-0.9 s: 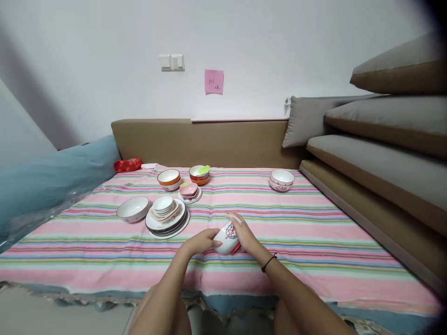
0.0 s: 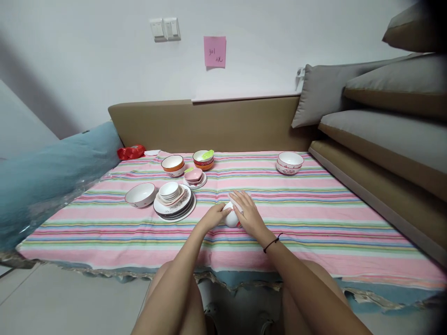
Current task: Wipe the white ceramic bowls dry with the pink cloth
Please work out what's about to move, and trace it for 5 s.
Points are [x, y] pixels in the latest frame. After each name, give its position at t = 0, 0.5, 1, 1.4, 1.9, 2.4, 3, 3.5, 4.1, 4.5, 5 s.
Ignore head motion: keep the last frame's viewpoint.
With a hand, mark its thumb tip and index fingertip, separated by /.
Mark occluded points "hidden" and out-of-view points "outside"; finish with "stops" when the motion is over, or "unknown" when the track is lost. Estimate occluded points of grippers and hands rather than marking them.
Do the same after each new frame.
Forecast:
right hand: [234, 206]/[229, 194] [239, 206]/[231, 195] [240, 207]/[232, 194] [236, 202]/[233, 194] [235, 202]/[234, 194] [235, 203]/[235, 195] [236, 202]/[235, 195] [235, 204]/[234, 195] [233, 206]/[225, 197] stops

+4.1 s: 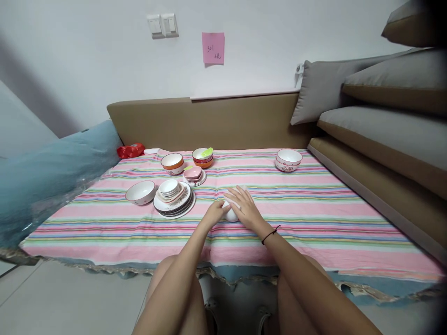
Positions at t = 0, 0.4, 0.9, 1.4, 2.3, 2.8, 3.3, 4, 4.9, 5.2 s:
pale pink cloth: [235, 200] [236, 198] [238, 198] [242, 192] [239, 198] [240, 195] [232, 207] [237, 195] stops
left hand: [231, 206]/[229, 210] [230, 208]/[229, 211] [231, 202]/[233, 210] [232, 211]/[231, 212] [234, 207]/[234, 204] [227, 215]/[226, 209] [234, 216]/[233, 212] [228, 205]/[224, 210] [229, 207]/[228, 209] [229, 215]/[231, 209]
right hand: [231, 203]/[224, 194] [229, 207]/[220, 198] [232, 204]/[223, 196] [240, 193]/[232, 185] [235, 195]/[228, 189] [238, 194]/[230, 188] [228, 206]/[221, 196] [230, 196]/[229, 190] unknown

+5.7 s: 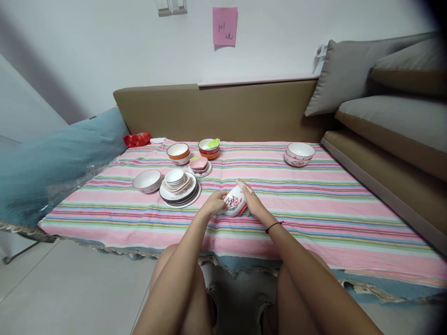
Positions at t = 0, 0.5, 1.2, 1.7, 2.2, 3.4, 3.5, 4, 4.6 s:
white ceramic bowl with red floral pattern: [235, 201] [235, 202] [233, 202] [233, 194] [230, 189] [243, 187] [245, 186] [241, 183] [227, 185]
pale pink cloth: [244, 187] [244, 187] [239, 191] [242, 190] [249, 174] [239, 205] [238, 203] [261, 176] [243, 174]
left hand: [227, 209]/[239, 200] [232, 197]/[230, 201] [232, 189]/[229, 195] [229, 184]/[227, 192] [209, 176]/[212, 191] [227, 174]/[231, 172] [229, 174]/[231, 170] [221, 178]/[234, 176] [216, 181]/[225, 177]
right hand: [239, 185]/[238, 181] [242, 183]/[241, 178] [237, 192]/[229, 183] [242, 190]/[235, 175] [249, 178]/[243, 163] [257, 180]/[236, 177] [260, 180]/[239, 174] [270, 173]/[261, 163] [239, 180]/[245, 160]

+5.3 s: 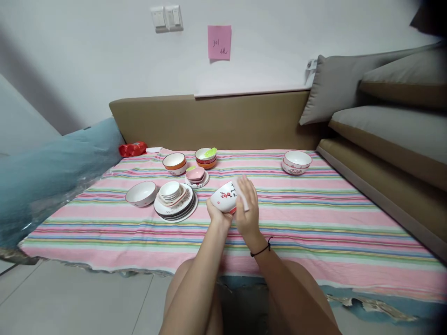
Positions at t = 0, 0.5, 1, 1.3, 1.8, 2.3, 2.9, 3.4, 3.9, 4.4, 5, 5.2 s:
white ceramic bowl with red floral pattern: [226, 197] [230, 196] [227, 196] [235, 195] [242, 200] [246, 197] [241, 194] [231, 196] [238, 195] [228, 196] [238, 191] [234, 191]
pale pink cloth: [242, 194] [252, 189] [244, 189] [259, 193] [249, 214] [252, 208] [256, 201] [243, 196] [259, 187] [238, 190] [260, 186] [250, 187]
left hand: [216, 195]/[223, 189] [217, 194]/[223, 189] [215, 193]/[222, 186] [213, 186]/[222, 181] [220, 182]/[222, 177] [237, 190]/[226, 182] [244, 191]/[220, 182] [230, 186]/[230, 184] [230, 186]/[226, 190] [229, 188]/[228, 189] [222, 185]/[231, 183] [222, 185]/[228, 182]
right hand: [238, 199]/[236, 180] [251, 192]/[247, 175] [242, 194]/[240, 176] [259, 188]/[250, 180] [255, 196]/[248, 191] [262, 194]/[253, 186] [265, 189]/[256, 182] [242, 197]/[237, 179] [257, 189]/[249, 175] [235, 195]/[230, 179] [263, 184]/[256, 171] [248, 192]/[244, 175]

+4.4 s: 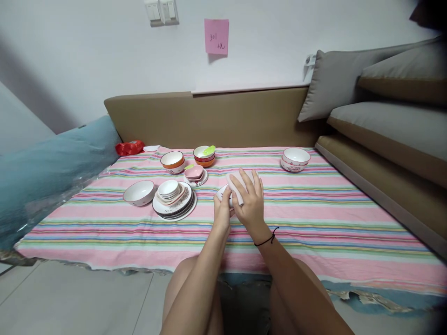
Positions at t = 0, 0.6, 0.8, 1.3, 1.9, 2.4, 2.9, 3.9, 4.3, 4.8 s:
white ceramic bowl with red floral pattern: [227, 194] [237, 189] [233, 188] [238, 190] [243, 188] [246, 187] [235, 191] [232, 192] [225, 194] [240, 191]
pale pink cloth: [237, 188] [259, 184] [250, 185] [260, 183] [259, 186] [268, 185] [253, 187] [254, 184] [237, 192] [257, 193]
left hand: [228, 186]/[227, 187] [221, 183]/[230, 181] [221, 183]/[227, 180] [224, 185]/[227, 183] [228, 184]/[230, 181] [233, 182]/[233, 181] [224, 183]/[227, 179] [215, 186]/[225, 185] [220, 184]/[227, 185] [223, 184]/[230, 185]
right hand: [234, 193]/[229, 177] [262, 182]/[254, 169] [247, 189]/[243, 173] [257, 185]/[252, 169] [264, 180]/[253, 172] [271, 182]/[265, 172] [251, 190]/[251, 171] [251, 188]/[249, 171] [235, 195]/[232, 177] [262, 183]/[253, 176]

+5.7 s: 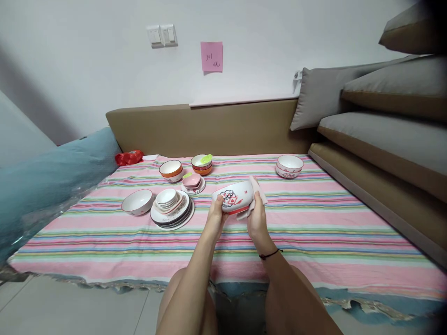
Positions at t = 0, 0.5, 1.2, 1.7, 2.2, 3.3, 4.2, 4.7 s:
white ceramic bowl with red floral pattern: [235, 196] [227, 199] [239, 207] [233, 209] [217, 198] [222, 199] [231, 207] [231, 208]
pale pink cloth: [256, 193] [241, 195] [248, 200] [251, 203] [240, 200] [242, 209] [244, 222] [247, 222]
left hand: [220, 193]/[227, 190] [221, 193]/[227, 191] [244, 209]/[233, 194] [223, 199]/[217, 218] [200, 196]/[206, 192] [204, 196]/[210, 198] [223, 191]/[228, 193] [215, 188]/[229, 195]
right hand: [257, 191]/[252, 180] [239, 199]/[235, 182] [244, 199]/[236, 196] [247, 197]/[237, 196] [240, 198]/[234, 190] [244, 197]/[233, 193] [249, 192]/[237, 195] [249, 189]/[237, 196]

